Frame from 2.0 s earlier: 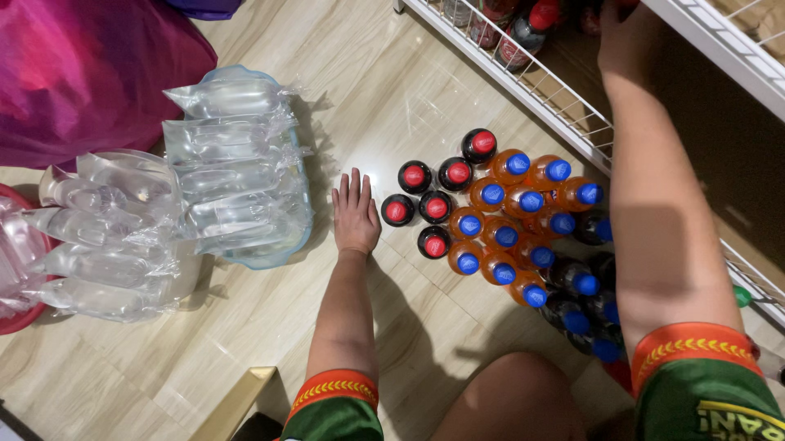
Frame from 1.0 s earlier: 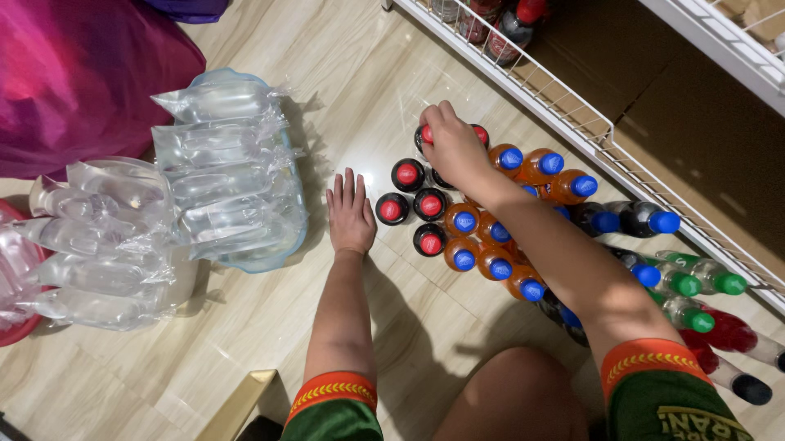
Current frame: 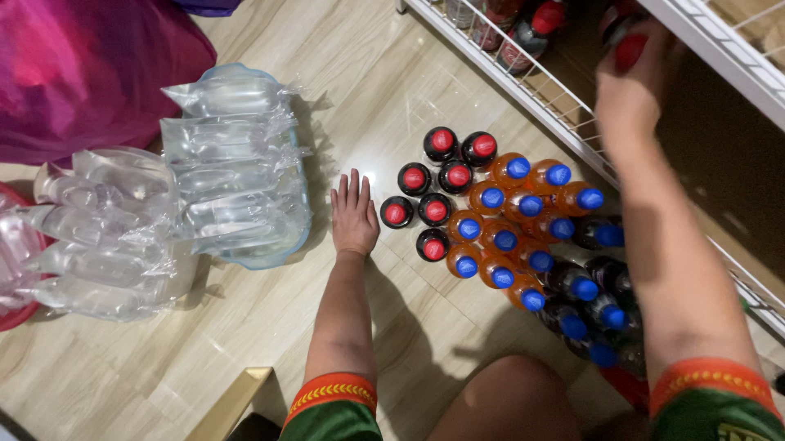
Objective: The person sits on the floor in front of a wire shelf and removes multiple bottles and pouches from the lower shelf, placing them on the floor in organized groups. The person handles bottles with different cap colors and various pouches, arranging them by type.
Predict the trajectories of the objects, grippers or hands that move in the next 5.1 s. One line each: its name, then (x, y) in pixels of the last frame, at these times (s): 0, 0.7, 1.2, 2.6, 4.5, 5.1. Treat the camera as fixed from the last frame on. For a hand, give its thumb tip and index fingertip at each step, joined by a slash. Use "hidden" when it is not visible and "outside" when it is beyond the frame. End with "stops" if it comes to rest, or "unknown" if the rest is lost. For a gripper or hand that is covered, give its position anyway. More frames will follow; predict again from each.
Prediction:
dark cola bottle with red cap: (623, 33) (480, 111) (472, 110) stops
dark cola bottle with red cap: (531, 37) (531, 37) (530, 32) (372, 185) stops
right hand: (618, 66)/(640, 38) (476, 114)/(480, 91) (524, 37)/outside (452, 90)/(446, 76) outside (566, 83)/(579, 65)

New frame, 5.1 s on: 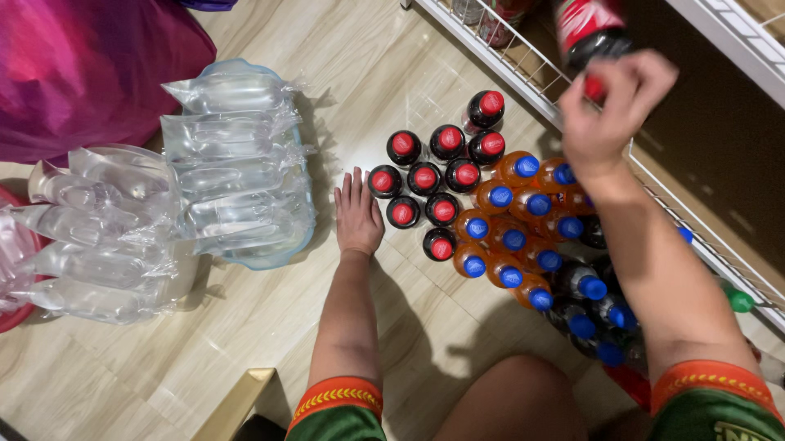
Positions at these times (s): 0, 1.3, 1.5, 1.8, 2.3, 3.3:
dark cola bottle with red cap: (591, 39) (437, 106) stops
red drink bottle with red cap: (504, 21) (512, 10) (538, 12) (404, 74) (354, 162) (355, 162)
red drink bottle with red cap: hidden hidden hidden (516, 7) (516, 7) outside
left hand: (373, 201)/(366, 171) (375, 200)/(353, 171) stops
right hand: (581, 82)/(595, 64) outside (531, 20)/outside (418, 98)/(431, 70) (355, 168)/(346, 144) outside

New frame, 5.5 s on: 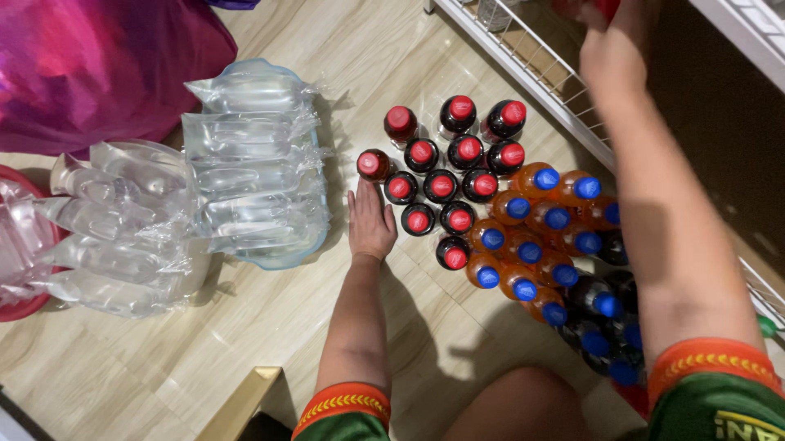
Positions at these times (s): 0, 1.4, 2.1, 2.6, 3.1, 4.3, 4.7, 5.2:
red drink bottle with red cap: hidden hidden (572, 32) (469, 69) (465, 63) stops
red drink bottle with red cap: hidden hidden hidden hidden hidden (514, 81) (499, 78) (501, 69)

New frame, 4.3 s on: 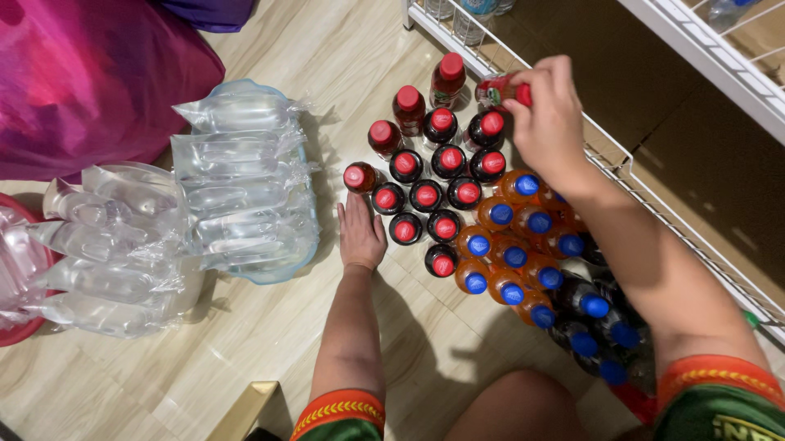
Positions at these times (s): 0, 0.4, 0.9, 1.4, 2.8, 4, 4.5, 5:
red drink bottle with red cap: (502, 92) (483, 87) (467, 68) stops
left hand: (377, 217)/(356, 190) (378, 217)/(355, 190) (368, 216)/(346, 187) (368, 228)/(343, 218) outside outside unknown
right hand: (507, 101)/(520, 83) (485, 94)/(494, 72) (504, 131)/(516, 92) outside outside outside outside outside

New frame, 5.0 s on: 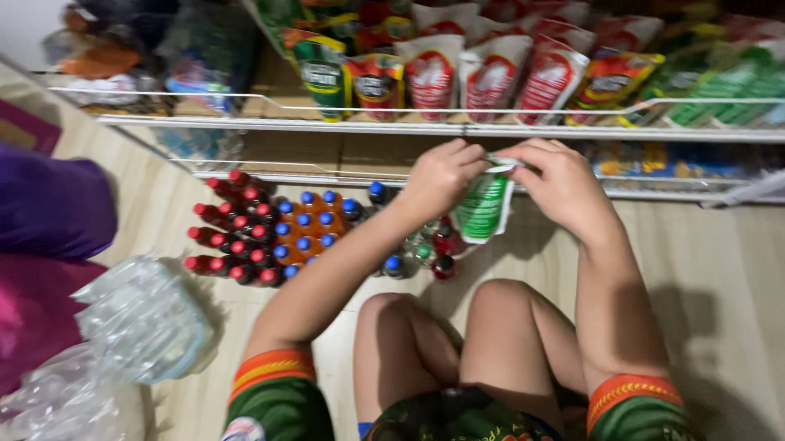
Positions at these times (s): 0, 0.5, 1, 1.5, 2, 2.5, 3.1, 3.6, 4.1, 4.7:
green and white vinegar pouches: (483, 203) (510, 243) (498, 254) (500, 253) (488, 255) stops
green and white vinegar pouches: (277, 15) (277, 15) (277, 15) (277, 15) (277, 15) (275, 10) (272, 6) outside (224, 56) (578, 231)
left hand: (471, 179)/(483, 167) (505, 234)/(510, 229) (489, 254)/(488, 252) (489, 259)/(491, 253) (426, 169)/(435, 150) outside outside outside (180, 3)/(179, 5) (555, 180)/(555, 173)
right hand: (513, 171)/(503, 155) (526, 228)/(523, 223) (514, 235)/(511, 229) (508, 232)/(507, 228) (471, 156)/(466, 148) (391, 92)/(386, 73) (388, 95)/(386, 77) (389, 99)/(388, 80) (402, 114)/(400, 80) (559, 186)/(568, 177)

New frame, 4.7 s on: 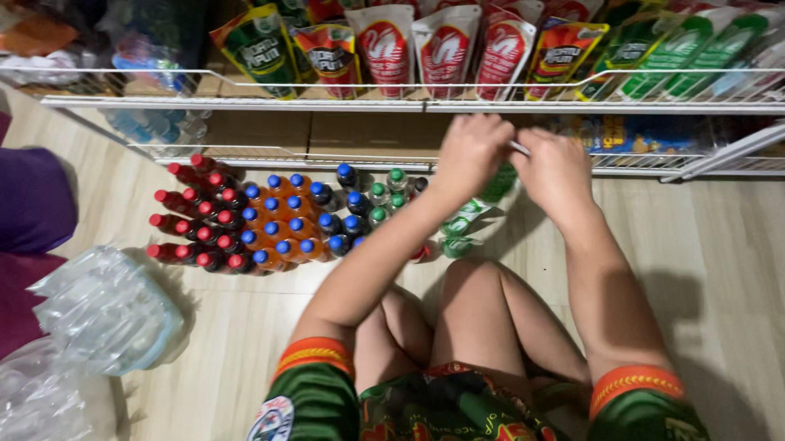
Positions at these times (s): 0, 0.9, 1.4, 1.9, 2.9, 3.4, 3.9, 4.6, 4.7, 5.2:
green and white vinegar pouches: (497, 181) (479, 193) (483, 189) (479, 182) stops
green and yellow Datu Puti pouches: (261, 53) (261, 53) (261, 53) (261, 53) (272, 51) (271, 36) (206, 0) (446, 161) (490, 178) (533, 228)
left hand: (504, 148)/(502, 141) (451, 187)/(456, 170) (440, 194)/(445, 176) (428, 182)/(433, 164) (267, 9)/outside outside outside (445, 115)/(452, 101) (498, 132)/(501, 123) (505, 153)/(515, 123)
right hand: (509, 155)/(518, 145) (490, 186)/(492, 182) (507, 188)/(498, 173) (512, 192)/(510, 157) (467, 143)/(458, 132) (467, 148)/(458, 138) (442, 133)/(432, 122) (473, 124)/(477, 106) (518, 137)/(522, 131) (555, 211)/(557, 211)

